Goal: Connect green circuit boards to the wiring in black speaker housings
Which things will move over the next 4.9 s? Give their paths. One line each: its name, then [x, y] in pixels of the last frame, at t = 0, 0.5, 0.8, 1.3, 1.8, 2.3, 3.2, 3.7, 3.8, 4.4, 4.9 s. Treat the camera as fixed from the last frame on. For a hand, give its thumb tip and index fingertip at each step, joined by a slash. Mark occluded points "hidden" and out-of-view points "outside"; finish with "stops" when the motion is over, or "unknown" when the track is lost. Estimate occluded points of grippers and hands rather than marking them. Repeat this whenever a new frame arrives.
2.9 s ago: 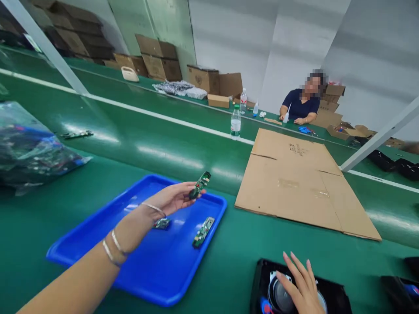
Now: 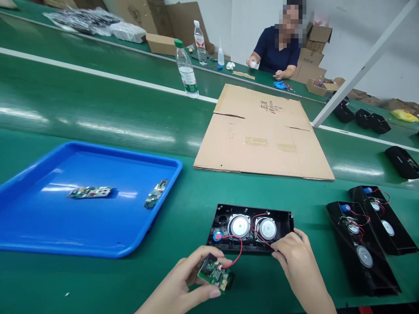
green circuit board: [215, 273] [236, 238] [236, 231] [240, 236] [238, 234] [239, 236] [233, 239] [236, 237] [237, 235] stops
left hand: [222, 284]/[223, 262] [245, 246]/[242, 228] [245, 240]/[240, 223] [240, 241]/[247, 225] [242, 241]/[243, 218] [240, 242]/[247, 224] [239, 243]/[242, 232] [240, 241]/[241, 229] [242, 238]/[242, 227] [239, 235]/[238, 223] [239, 236]/[244, 227]
right hand: [272, 245]/[269, 252] [272, 229]/[267, 232] [258, 228]/[251, 231] [249, 237]/[245, 245] [252, 238]/[248, 247] [250, 238]/[246, 246] [259, 221]/[253, 220] [267, 230]/[262, 234] [265, 236]/[259, 242] [260, 233]/[252, 236] [251, 233]/[249, 243]

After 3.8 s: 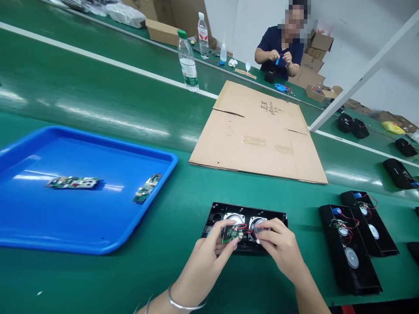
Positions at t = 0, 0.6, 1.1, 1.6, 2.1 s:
left hand: [237, 237]/[238, 226] [234, 234]/[233, 222] [234, 235]/[239, 226] [229, 237]/[241, 232] [228, 238]/[242, 236]
right hand: [260, 236]/[254, 242] [255, 233]/[246, 236] [245, 233]/[242, 243] [243, 234]/[241, 243] [241, 233]/[246, 243]

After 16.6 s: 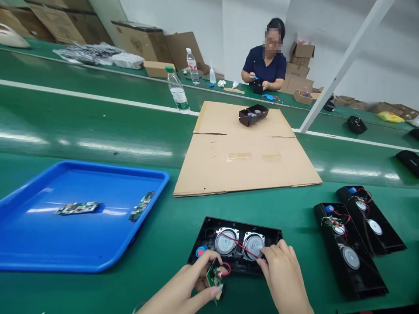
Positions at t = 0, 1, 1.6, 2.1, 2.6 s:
green circuit board: hidden [218, 245] [217, 254] [213, 255] [204, 255]
right hand: [259, 254]/[260, 258] [233, 249]/[226, 254] [229, 252]/[225, 245] [227, 253]/[224, 251] [233, 239]/[225, 244]

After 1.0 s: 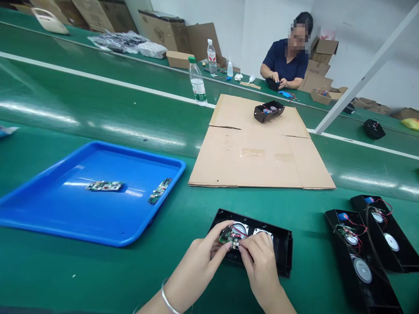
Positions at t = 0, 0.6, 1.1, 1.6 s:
green circuit board: [230, 238] [230, 247] [226, 248] [217, 246]
left hand: [229, 242]/[235, 226] [225, 247]/[243, 242] [223, 251]/[235, 244] [222, 252]/[223, 239]
right hand: [244, 244]/[237, 248] [239, 247]/[236, 239] [238, 247]/[234, 244] [244, 235]/[236, 239]

